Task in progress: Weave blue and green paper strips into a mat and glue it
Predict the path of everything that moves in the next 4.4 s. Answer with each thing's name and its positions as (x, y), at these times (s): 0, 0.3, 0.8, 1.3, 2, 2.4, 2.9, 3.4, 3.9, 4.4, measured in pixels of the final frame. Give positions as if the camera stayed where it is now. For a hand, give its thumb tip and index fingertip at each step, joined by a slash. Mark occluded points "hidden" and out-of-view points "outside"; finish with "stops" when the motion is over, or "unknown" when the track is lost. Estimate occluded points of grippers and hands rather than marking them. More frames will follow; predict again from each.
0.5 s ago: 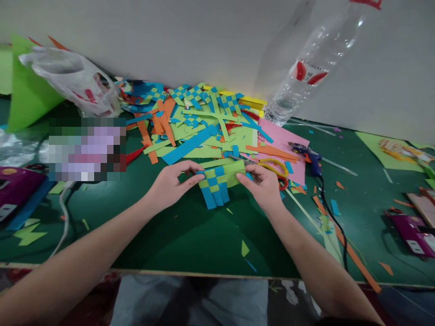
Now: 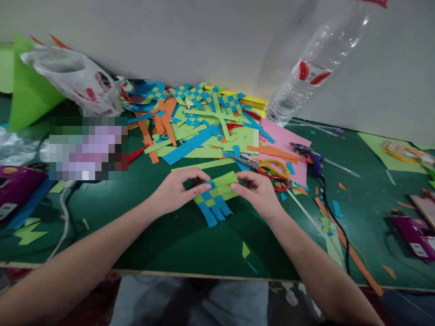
blue and green woven paper mat: (216, 195) (217, 198) (218, 192) (214, 182) (221, 187) (218, 187) (219, 187) (219, 187) (219, 185) (214, 180)
dark blue hot glue gun: (311, 157) (311, 157) (311, 157) (311, 157) (311, 157) (311, 157) (311, 157) (305, 152) (314, 156) (285, 144)
left hand: (212, 185)/(210, 184) (213, 189)/(210, 190) (207, 191)/(209, 191) (199, 184)/(204, 188) (212, 194)/(214, 190) (207, 185)/(217, 173) (211, 188)/(211, 190) (212, 186)/(212, 188) (207, 179)/(208, 175) (201, 172)/(202, 166)
right hand: (230, 186)/(230, 178) (233, 181)/(229, 179) (229, 198)/(227, 198) (229, 205)/(220, 205) (230, 194)/(227, 197) (229, 203)/(227, 191) (222, 205)/(222, 192) (303, 151)/(301, 148) (319, 166)/(322, 165) (280, 157)/(294, 146)

